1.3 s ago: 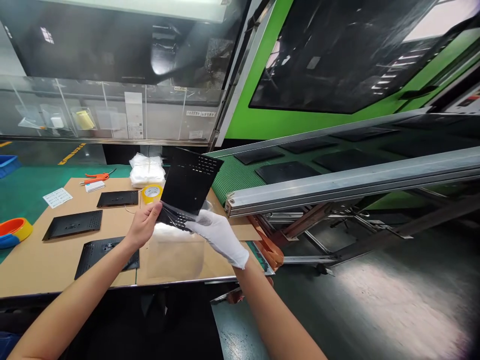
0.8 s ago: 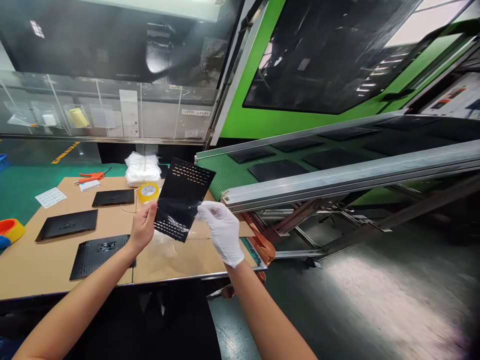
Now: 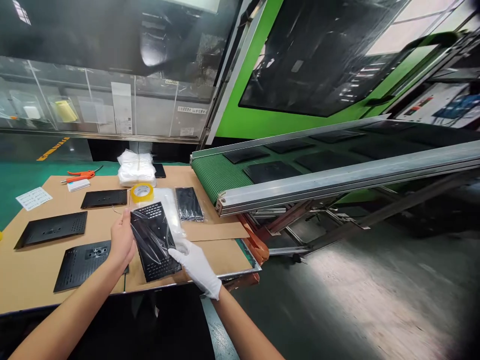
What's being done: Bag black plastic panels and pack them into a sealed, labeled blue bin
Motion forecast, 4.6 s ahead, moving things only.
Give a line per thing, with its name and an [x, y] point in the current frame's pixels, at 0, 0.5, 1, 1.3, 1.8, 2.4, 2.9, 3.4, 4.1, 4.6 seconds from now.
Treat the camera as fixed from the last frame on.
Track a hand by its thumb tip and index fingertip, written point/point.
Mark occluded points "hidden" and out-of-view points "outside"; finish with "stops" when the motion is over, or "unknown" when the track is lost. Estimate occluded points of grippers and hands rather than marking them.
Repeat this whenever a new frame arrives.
black vented plastic panel: [155, 241] [184, 207] [187, 200] stops
clear plastic bag: [156, 246] [184, 208] [188, 201] stops
black vented plastic panel: [104, 198] [104, 198] [104, 198] [104, 198] [104, 198] [88, 183] [122, 266] [156, 265] [139, 272] [138, 267]
left hand: [130, 206]/[139, 209] [129, 210]/[135, 208] [115, 217]/[120, 213] [113, 220]/[120, 216] [92, 236]/[105, 229] [45, 253]/[63, 241] [88, 245]/[129, 233] [118, 244]/[174, 244] [103, 244]/[157, 243] [105, 244]/[148, 234]
right hand: [167, 248]/[167, 241] [188, 218]/[191, 227] [196, 203]/[197, 209] [199, 205]/[200, 213] [124, 209]/[124, 202] [109, 189]/[108, 189] [138, 229]/[119, 227] [171, 240]/[159, 236] [153, 235]/[160, 214] [156, 231]/[163, 218]

